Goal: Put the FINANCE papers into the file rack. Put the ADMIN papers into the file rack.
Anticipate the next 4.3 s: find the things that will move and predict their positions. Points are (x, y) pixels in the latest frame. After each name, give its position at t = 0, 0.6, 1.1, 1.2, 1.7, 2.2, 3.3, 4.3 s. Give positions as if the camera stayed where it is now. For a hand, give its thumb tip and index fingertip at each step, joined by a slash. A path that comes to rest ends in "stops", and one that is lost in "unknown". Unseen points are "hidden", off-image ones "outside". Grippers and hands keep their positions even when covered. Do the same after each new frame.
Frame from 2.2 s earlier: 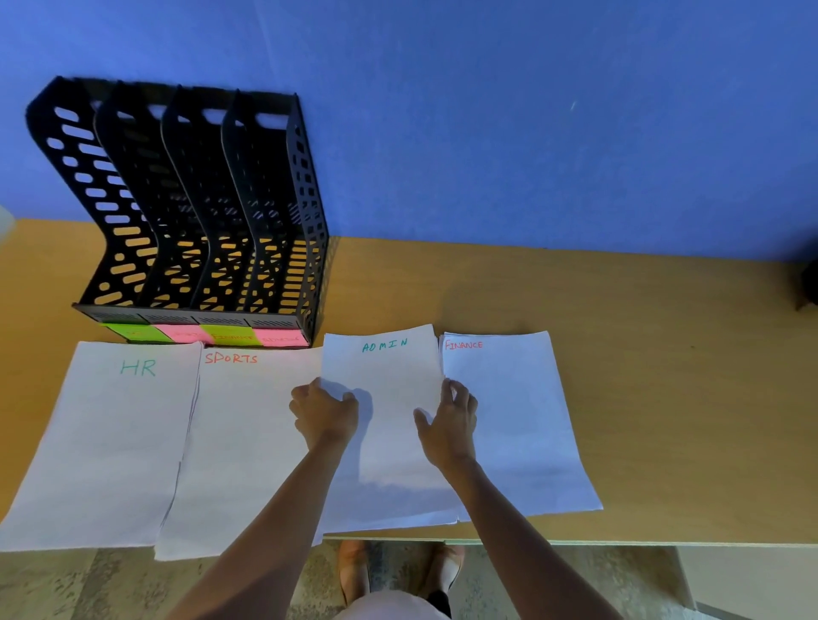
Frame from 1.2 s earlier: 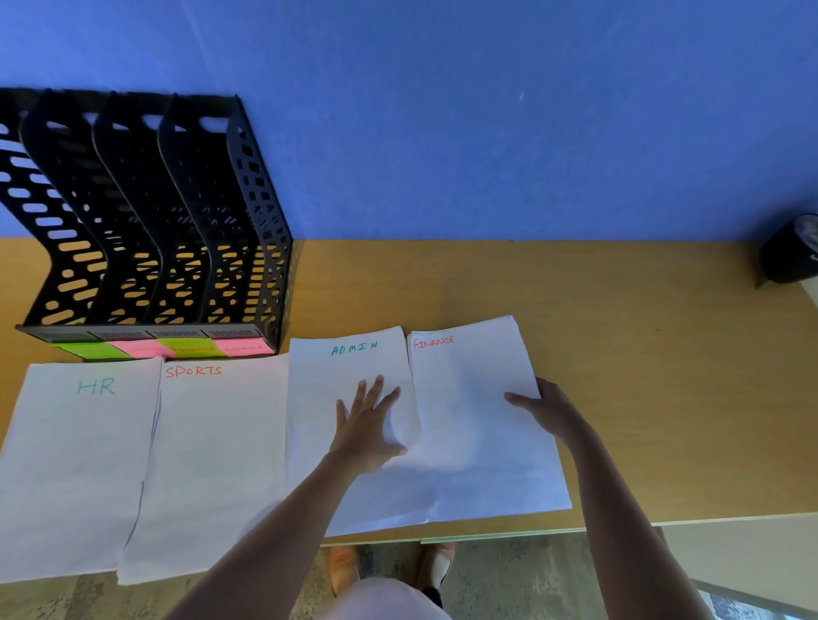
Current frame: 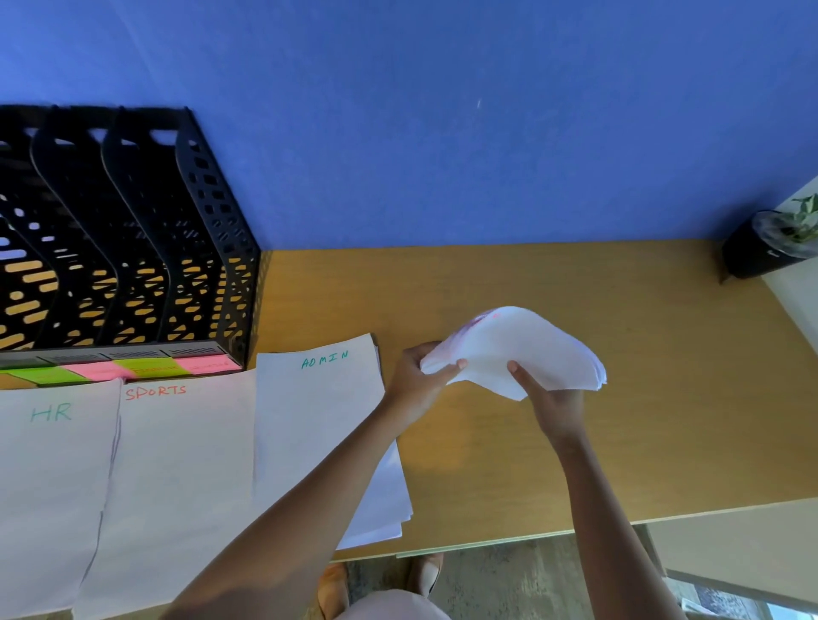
paper stack labeled FINANCE: (511, 354) (403, 345) (167, 279) (84, 256) outside (28, 195) (70, 279) (70, 279)
paper stack labeled ADMIN: (326, 441) (326, 441) (326, 441) (326, 441) (326, 441) (326, 441) (326, 441) (340, 386)
left hand: (467, 361)/(468, 355) (381, 325)/(378, 324) (139, 280)/(137, 278) (71, 268)/(73, 270) outside (43, 240)/(47, 235) (149, 328)/(104, 315) (306, 363)/(301, 359)
right hand: (513, 363)/(531, 338) (445, 335)/(451, 327) (320, 330)/(323, 332) (289, 330)/(290, 328) (198, 390)/(197, 334) (203, 395)/(194, 335) (362, 409)/(395, 404) (367, 353)/(368, 362)

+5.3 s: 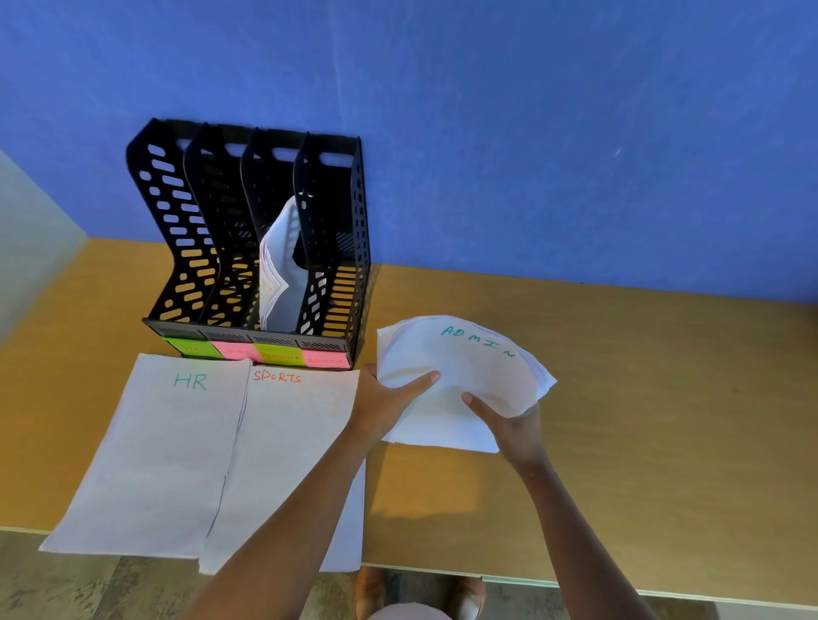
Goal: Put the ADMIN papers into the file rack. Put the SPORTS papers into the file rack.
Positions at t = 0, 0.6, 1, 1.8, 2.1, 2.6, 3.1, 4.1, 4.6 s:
paper stack labeled ADMIN: (458, 381) (434, 347) (322, 265) (290, 187) (320, 226) (343, 258) stops
paper stack labeled SPORTS: (288, 463) (288, 463) (288, 463) (288, 463) (288, 463) (288, 463) (288, 463) (345, 435) (354, 397)
left hand: (438, 377)/(416, 357) (389, 319)/(387, 323) (259, 250)/(270, 248) (269, 210)/(264, 193) (303, 250)/(315, 244) (335, 320)/(311, 286) (278, 410)/(231, 404) (313, 403)/(311, 387) (333, 388)/(330, 372)
right hand: (467, 397)/(486, 367) (455, 354)/(457, 344) (400, 326)/(397, 324) (336, 365)/(332, 325) (341, 364)/(330, 327) (346, 366)/(340, 340) (374, 426)/(383, 414) (388, 411)/(384, 398) (385, 394)/(394, 393)

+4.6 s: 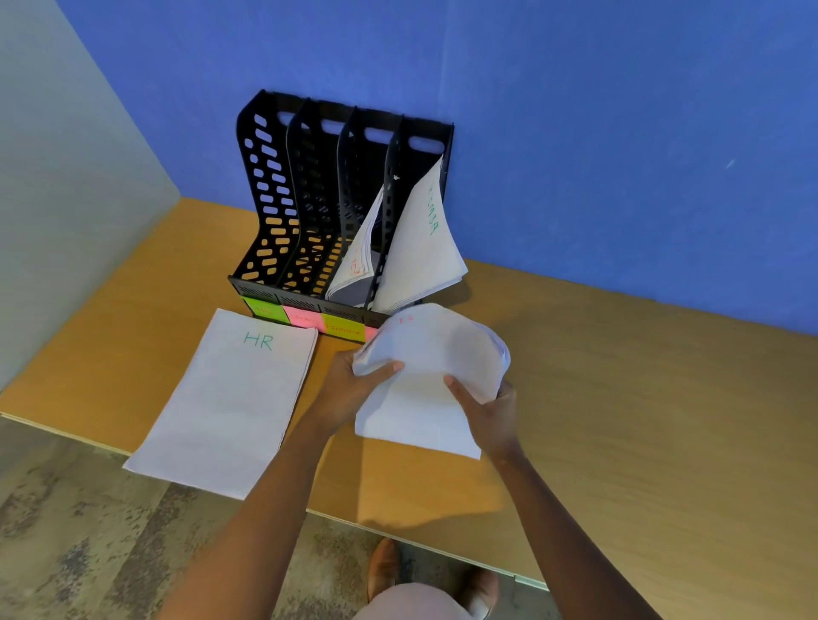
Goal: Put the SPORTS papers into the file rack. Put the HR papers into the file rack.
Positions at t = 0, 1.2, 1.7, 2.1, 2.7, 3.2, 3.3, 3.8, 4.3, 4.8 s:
paper stack labeled SPORTS: (428, 377) (343, 281) (169, 147) (251, 135) (312, 196) (310, 236) stops
paper stack labeled HR: (230, 401) (230, 401) (230, 401) (230, 401) (230, 401) (230, 401) (230, 401) (249, 400) (297, 415) (315, 344)
left hand: (401, 366)/(401, 350) (299, 280)/(308, 278) (140, 182)/(159, 182) (231, 170)/(250, 201) (300, 243)/(300, 232) (259, 325)/(208, 316) (248, 353)/(193, 348) (249, 380)/(206, 377) (295, 389)/(292, 385) (314, 356)/(305, 335)
right hand: (447, 380)/(456, 381) (405, 344)/(401, 333) (375, 362)/(390, 314) (379, 368)/(390, 318) (380, 369)/(389, 319) (370, 371)/(372, 331) (359, 376)/(362, 339) (307, 418)/(321, 401) (339, 408)/(341, 398) (358, 373)/(371, 361)

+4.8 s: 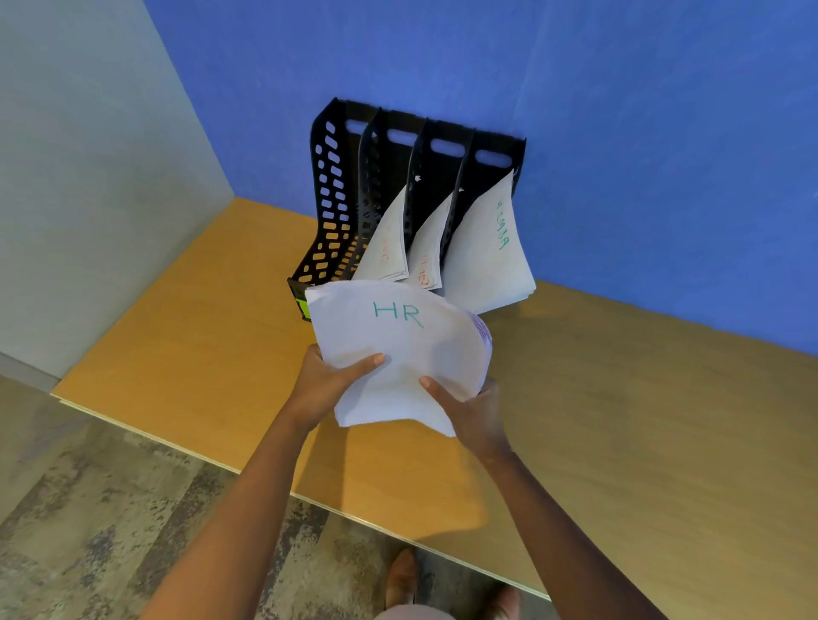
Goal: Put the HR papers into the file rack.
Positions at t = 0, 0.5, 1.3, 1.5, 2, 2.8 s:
paper stack labeled HR: (399, 355) (389, 362) (292, 251) (218, 194) (305, 139) (361, 211)
left hand: (380, 365)/(373, 343) (371, 354)/(372, 333) (267, 289)/(282, 302) (215, 248)/(233, 255) (278, 194)/(294, 208) (342, 263)/(324, 235)
right hand: (423, 385)/(435, 374) (428, 375)/(426, 375) (434, 360)/(434, 335) (438, 365)/(450, 324) (440, 372)/(451, 323) (448, 372)/(453, 324)

